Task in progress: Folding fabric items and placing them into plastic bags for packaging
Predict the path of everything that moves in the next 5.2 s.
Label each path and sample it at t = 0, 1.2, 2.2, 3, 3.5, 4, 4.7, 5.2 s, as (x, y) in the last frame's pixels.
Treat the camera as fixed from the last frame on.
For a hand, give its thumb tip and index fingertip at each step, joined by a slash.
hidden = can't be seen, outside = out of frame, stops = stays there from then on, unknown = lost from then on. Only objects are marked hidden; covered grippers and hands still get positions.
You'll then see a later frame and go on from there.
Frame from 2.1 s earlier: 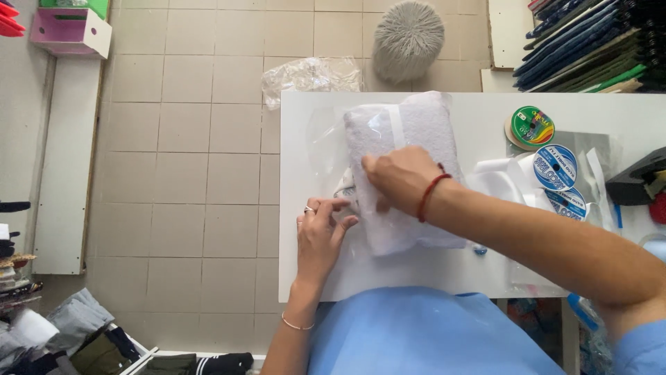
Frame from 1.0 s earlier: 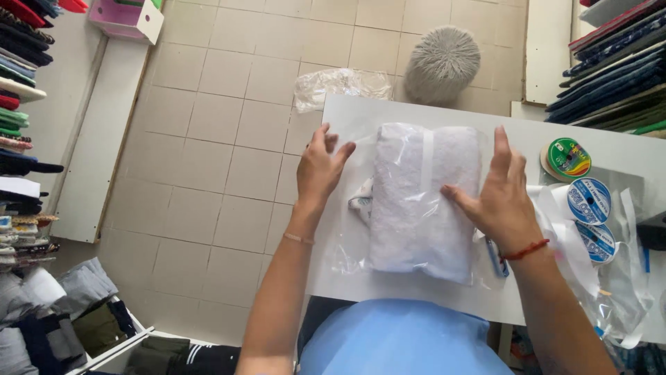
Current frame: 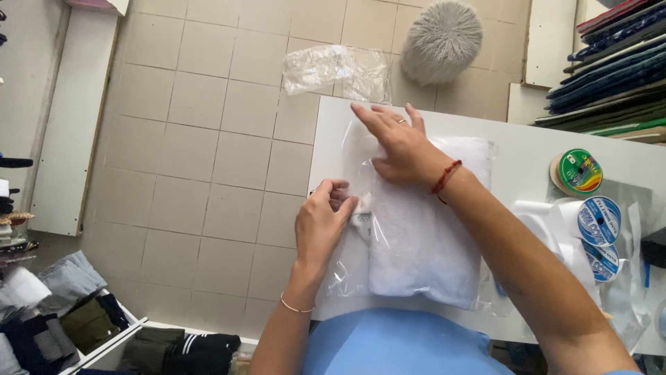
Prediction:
bagged white towel and leaf-print fabric bundle: (427, 222) (440, 234) (446, 236) (478, 247) (476, 246) (475, 248) (481, 249) (473, 253)
left hand: (356, 201)/(346, 186) (371, 223)/(383, 197) (368, 237)/(387, 217) (449, 235)/(448, 188) (450, 241)/(458, 197) stops
right hand: (378, 164)/(356, 108) (392, 179)/(385, 173) (411, 170)/(405, 181) (488, 188)/(473, 192) outside outside outside (467, 184)/(492, 173)

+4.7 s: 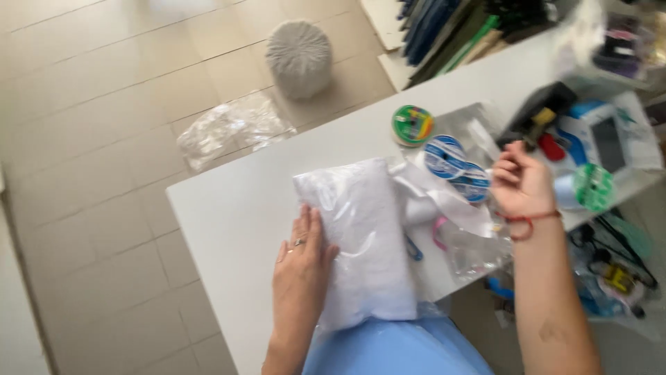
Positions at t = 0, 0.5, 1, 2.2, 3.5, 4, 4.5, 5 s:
bagged white towel and leaf-print fabric bundle: (359, 245) (354, 253) (355, 245) (306, 287) (340, 305) (324, 319) (306, 316) (297, 314)
left hand: (336, 251)/(315, 213) (335, 251)/(314, 215) (259, 291)/(260, 250) outside (384, 305)/(355, 310) (367, 310)/(358, 312) (271, 306)/(308, 263) (319, 336)/(331, 304)
right hand: (513, 142)/(512, 147) (316, 199)/(330, 178) (370, 221)/(385, 183) outside/(292, 347) (423, 252)/(406, 259) (361, 269)/(375, 282) (348, 286)/(355, 295) (346, 285)/(358, 272)

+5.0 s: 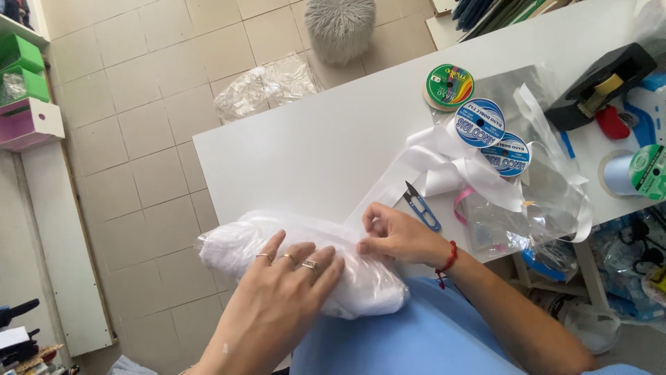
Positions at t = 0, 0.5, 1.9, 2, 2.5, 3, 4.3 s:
left hand: (321, 287)/(336, 258) (311, 292)/(332, 262) (323, 281)/(341, 257) (327, 288)/(341, 256) (331, 304)/(341, 257) (330, 295)/(339, 256) (327, 300)/(349, 253)
right hand: (356, 246)/(370, 235) (402, 277)/(367, 255) (602, 113)/(600, 111) (600, 118)/(596, 117) (597, 113)/(594, 117) (562, 134)/(560, 130) (391, 260)/(396, 242)

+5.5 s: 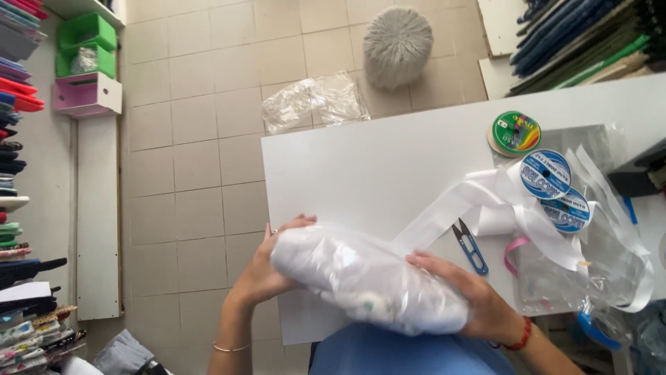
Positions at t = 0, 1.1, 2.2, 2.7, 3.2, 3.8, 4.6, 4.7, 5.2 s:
bagged white towel and leaf-print fabric bundle: (366, 281) (349, 279) (360, 280) (358, 281) (356, 275) (351, 280) (353, 282) (356, 278) (350, 280)
left hand: (313, 282)/(310, 229) (341, 213)/(330, 198) (354, 216)/(341, 209) (318, 237)/(295, 213) (309, 245)/(308, 229) (356, 260)/(341, 228) (295, 289)/(287, 273) (342, 280)/(332, 254) (323, 245)/(312, 224)
right hand: (428, 317)/(421, 262) (388, 256)/(386, 229) (389, 266)/(389, 236) (362, 217)/(363, 212) (356, 206)/(355, 205) (368, 241)/(359, 222) (426, 257)/(429, 231) (398, 266)/(398, 234) (377, 276)/(370, 241)

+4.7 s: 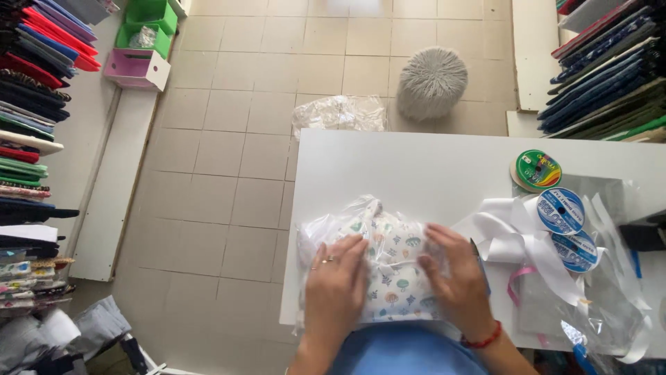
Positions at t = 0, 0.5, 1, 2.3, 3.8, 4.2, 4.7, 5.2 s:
bagged white towel and leaf-print fabric bundle: (377, 266) (367, 269) (376, 277) (379, 258) (95, 238) (68, 124) (69, 12) outside
left hand: (363, 265)/(359, 239) (347, 233)/(340, 213) (368, 216)/(371, 225) (389, 275)/(396, 249) outside outside/(40, 135) (20, 27)/(63, 36) outside
right hand: (418, 261)/(422, 233) (396, 268)/(394, 235) (423, 267)/(428, 237) (431, 281)/(434, 243) (135, 212)/(151, 197) (84, 81)/(98, 87) outside outside

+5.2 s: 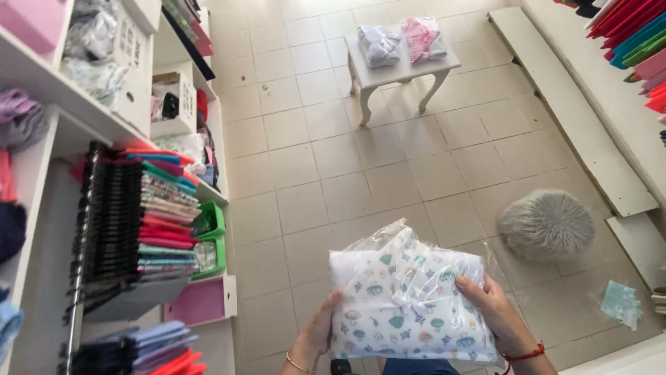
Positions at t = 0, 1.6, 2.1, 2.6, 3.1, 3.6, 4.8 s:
bagged white towel and leaf-print fabric bundle: (411, 300) (420, 9) (413, 26) (413, 26) hidden hidden hidden
bagged white towel and mint animal-print fabric bundle: (182, 151) (182, 151) (182, 151) (182, 151) (182, 151) (193, 150) outside
right hand: (458, 281)/(449, 271) (424, 9)/(422, 17) (416, 52)/(415, 59) (368, 58)/(367, 62) (273, 92)/(272, 97) (299, 108)/(300, 113) outside

